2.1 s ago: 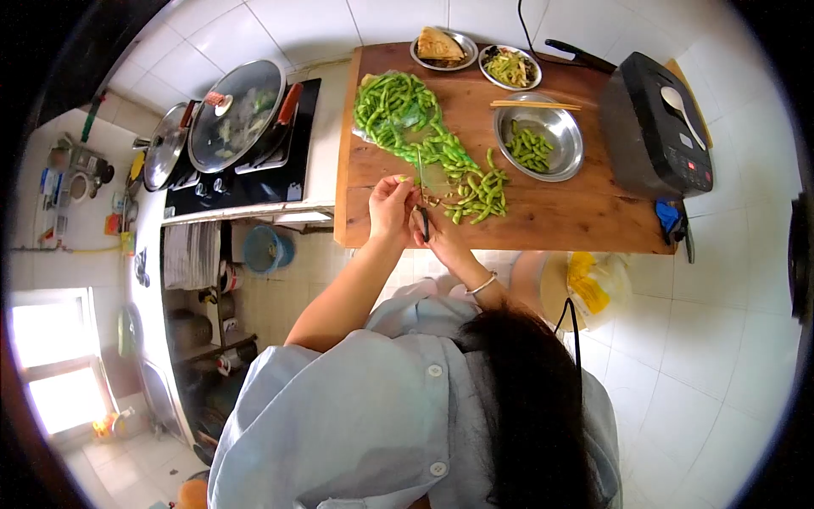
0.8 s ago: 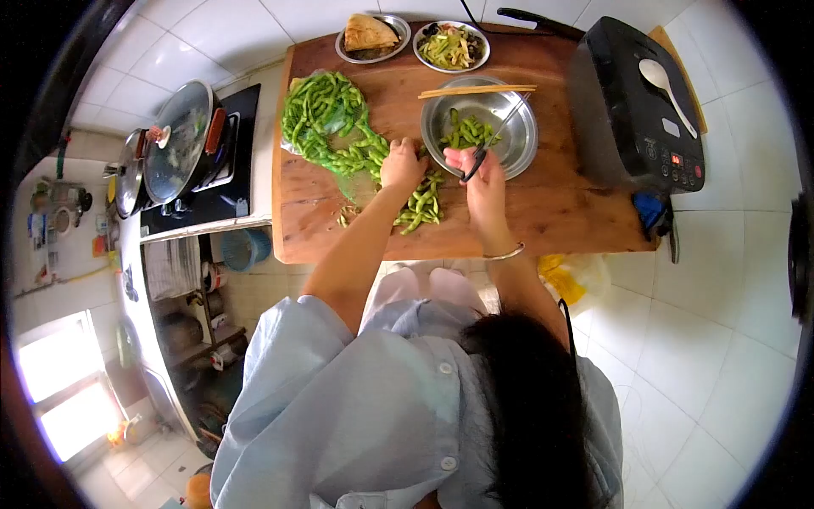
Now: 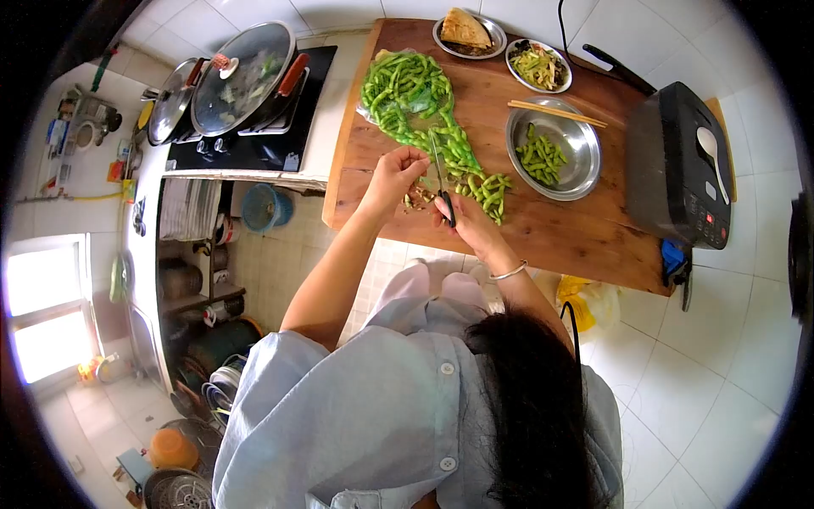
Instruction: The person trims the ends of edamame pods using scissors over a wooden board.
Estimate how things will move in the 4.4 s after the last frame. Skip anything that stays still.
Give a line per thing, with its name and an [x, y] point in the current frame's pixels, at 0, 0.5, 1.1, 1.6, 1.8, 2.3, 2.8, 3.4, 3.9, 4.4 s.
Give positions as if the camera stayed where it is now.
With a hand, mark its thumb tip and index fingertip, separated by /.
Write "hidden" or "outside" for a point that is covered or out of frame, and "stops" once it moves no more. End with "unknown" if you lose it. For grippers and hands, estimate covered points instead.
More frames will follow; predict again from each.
black-handled scissors: [443, 188] [422, 197] [425, 211] [417, 207] [416, 207] [408, 213] [493, 181] [581, 160] [531, 177] [475, 199]
green edamame pod: [429, 159] [409, 175] [403, 188] [395, 169] [392, 173] [383, 183] [442, 175] hidden hidden hidden
left hand: [427, 161]/[429, 163] [410, 176]/[412, 177] [403, 183]/[406, 188] [398, 171]/[396, 176] [397, 174]/[393, 181] [388, 186]/[387, 191] [434, 176]/[436, 175] [474, 162]/[473, 164] [482, 185]/[471, 178] [452, 170]/[455, 166]
right hand: [437, 199]/[439, 218] [418, 205]/[419, 227] [418, 219]/[421, 237] [412, 211]/[412, 235] [412, 211]/[411, 234] [402, 223]/[411, 240] [475, 183]/[472, 183] [565, 164]/[556, 158] [516, 194]/[514, 194] [470, 207]/[471, 225]

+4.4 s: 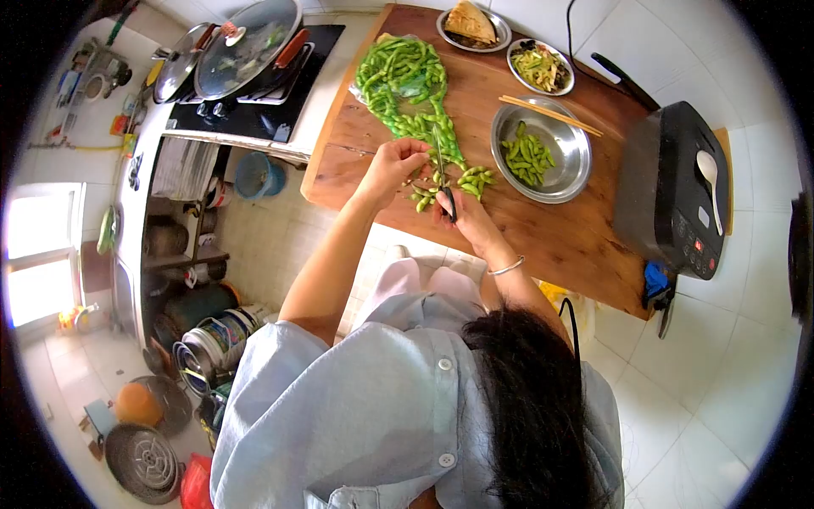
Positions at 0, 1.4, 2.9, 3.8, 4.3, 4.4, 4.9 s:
black-handled scissors: [445, 186] [378, 196] [407, 188] [548, 165] [490, 202] [478, 203] [416, 192]
green edamame pod: [431, 155] [361, 164] [372, 170] hidden hidden hidden hidden
left hand: [426, 154]/[430, 151] [350, 164]/[352, 167] [361, 168]/[360, 168] [459, 170]/[461, 167] [462, 177]/[460, 171] [449, 167]/[450, 163] [396, 169]/[401, 171]
right hand: [438, 193]/[438, 212] [371, 204]/[373, 229] [393, 196]/[394, 201] [526, 168]/[525, 163] [480, 199]/[479, 203] [473, 199]/[473, 207] [409, 203]/[420, 221]

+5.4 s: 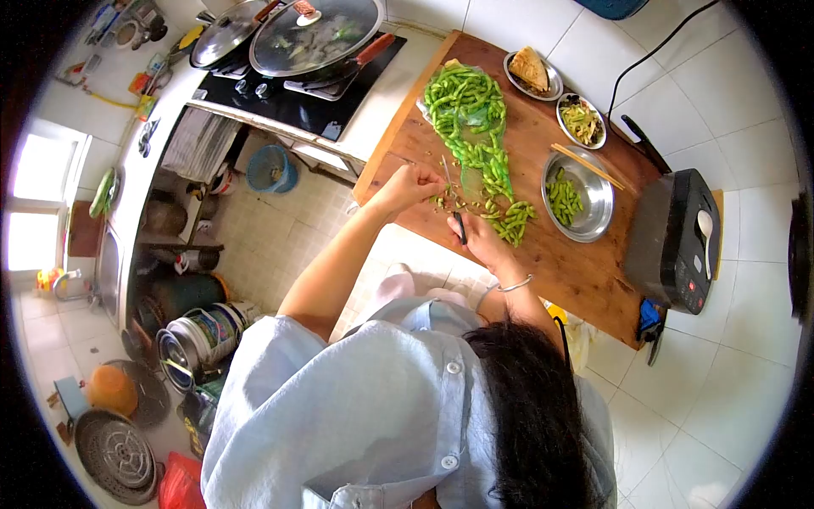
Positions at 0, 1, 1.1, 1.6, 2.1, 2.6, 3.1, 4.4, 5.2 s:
black-handled scissors: [455, 213] [466, 224] [468, 225] [480, 221] [476, 225] [458, 231] [603, 199] [484, 220] [453, 225]
green edamame pod: [440, 191] hidden hidden [461, 191] [456, 201] [444, 208] [574, 192] hidden hidden
green edamame pod: hidden hidden hidden hidden hidden hidden hidden [470, 190] [445, 200]
left hand: [443, 189]/[445, 189] [454, 208]/[454, 209] [454, 206]/[454, 208] [455, 188]/[448, 190] [451, 201]/[446, 202] [440, 207]/[437, 208] [570, 195]/[568, 190] [467, 191]/[464, 191] [440, 198]/[438, 197]
right hand: [449, 221]/[456, 235] [461, 235]/[469, 249] [464, 233]/[471, 249] [475, 228]/[473, 248] [473, 231]/[472, 252] [453, 240]/[457, 252] [585, 199]/[586, 193] [480, 229]/[480, 243] [449, 233]/[459, 249]

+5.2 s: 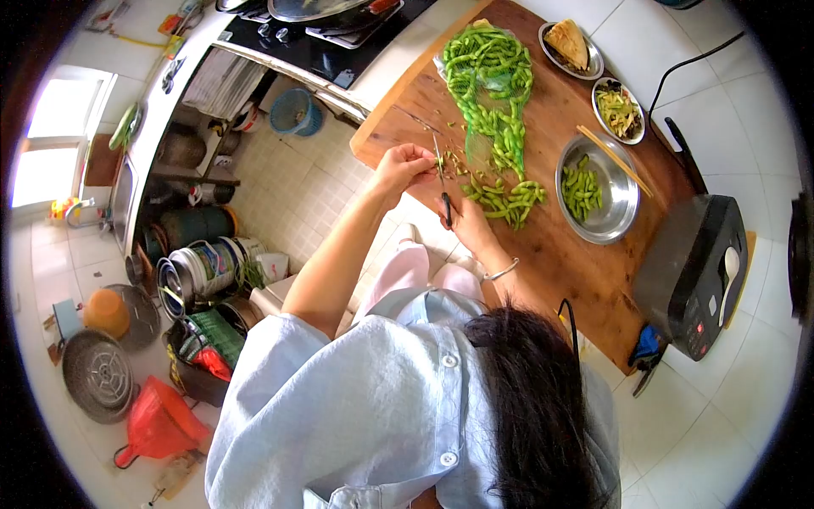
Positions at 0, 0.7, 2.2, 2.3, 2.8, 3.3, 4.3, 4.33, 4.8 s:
black-handled scissors: [444, 191] [443, 191] [541, 173] [586, 180] [608, 201] [567, 208] [464, 189] [462, 188] [449, 193]
left hand: [433, 160]/[432, 158] [424, 154]/[426, 153] [486, 161]/[491, 155] [535, 166]/[540, 161] [526, 165]/[526, 166] [522, 194]/[522, 186] [443, 168]/[449, 167] [441, 168]/[447, 167] [429, 167]/[432, 168]
right hand: [436, 199]/[447, 219] [436, 199]/[438, 223] [519, 173]/[523, 167] [566, 177]/[565, 170] [591, 199]/[588, 194] [547, 210]/[547, 208] [460, 199]/[462, 219] [458, 199]/[460, 219] [443, 203]/[447, 220]

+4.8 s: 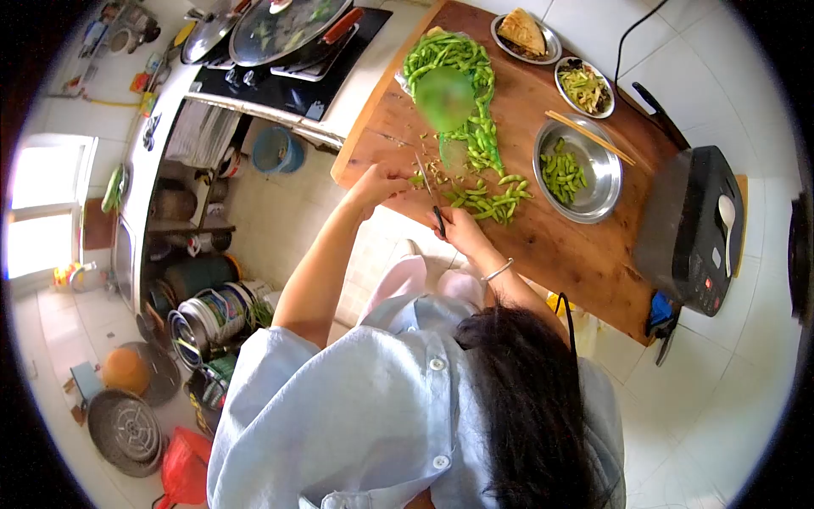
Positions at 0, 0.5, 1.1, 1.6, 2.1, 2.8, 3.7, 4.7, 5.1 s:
black-handled scissors: [432, 204] [441, 190] [434, 180] [433, 190] [601, 177] [521, 190] [458, 195] [423, 194] [421, 192]
green edamame pod: [416, 181] [422, 134] [416, 140] [406, 156] [558, 154] hidden hidden hidden hidden
green edamame pod: hidden hidden hidden hidden hidden hidden [445, 179] [400, 154] [405, 159]
left hand: [409, 182]/[411, 182] [428, 138]/[420, 140] [422, 143]/[414, 144] [407, 159]/[406, 160] [549, 150]/[548, 148] [476, 189]/[471, 183] [445, 177]/[446, 175] [401, 155]/[396, 154] [404, 157]/[405, 158]
right hand: [429, 214]/[435, 230] [431, 197]/[432, 210] [425, 190]/[425, 204] [423, 194]/[421, 206] [580, 177]/[583, 171] [509, 190]/[507, 193] [455, 206]/[456, 224] [417, 200]/[418, 220] [414, 197]/[415, 216]

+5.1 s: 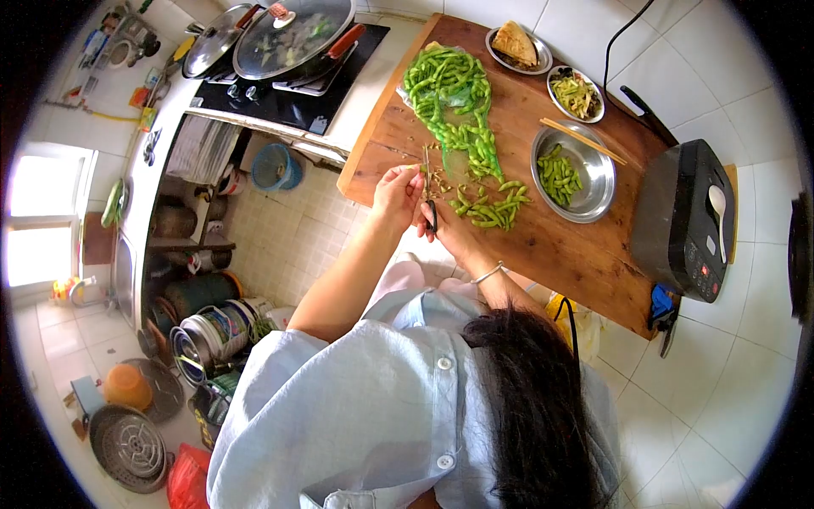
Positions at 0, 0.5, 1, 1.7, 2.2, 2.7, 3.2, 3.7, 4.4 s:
black-handled scissors: [429, 199] [427, 197] [445, 185] [588, 164] [563, 164] [554, 174] [557, 177] [551, 182] [539, 209]
left hand: [410, 167]/[411, 168] [411, 174]/[411, 175] [408, 173]/[408, 174] [553, 157]/[553, 157] [482, 189]/[478, 185] [482, 201]/[478, 193] [357, 375]/[354, 377] [360, 354]/[356, 356] [514, 188]/[518, 181]
right hand: [423, 204]/[423, 222] [420, 203]/[423, 226] [428, 196]/[429, 204] [571, 160]/[569, 156] [542, 166]/[542, 166] [535, 185]/[534, 185] [540, 190]/[535, 189] [534, 195]/[528, 195] [532, 209]/[528, 210]

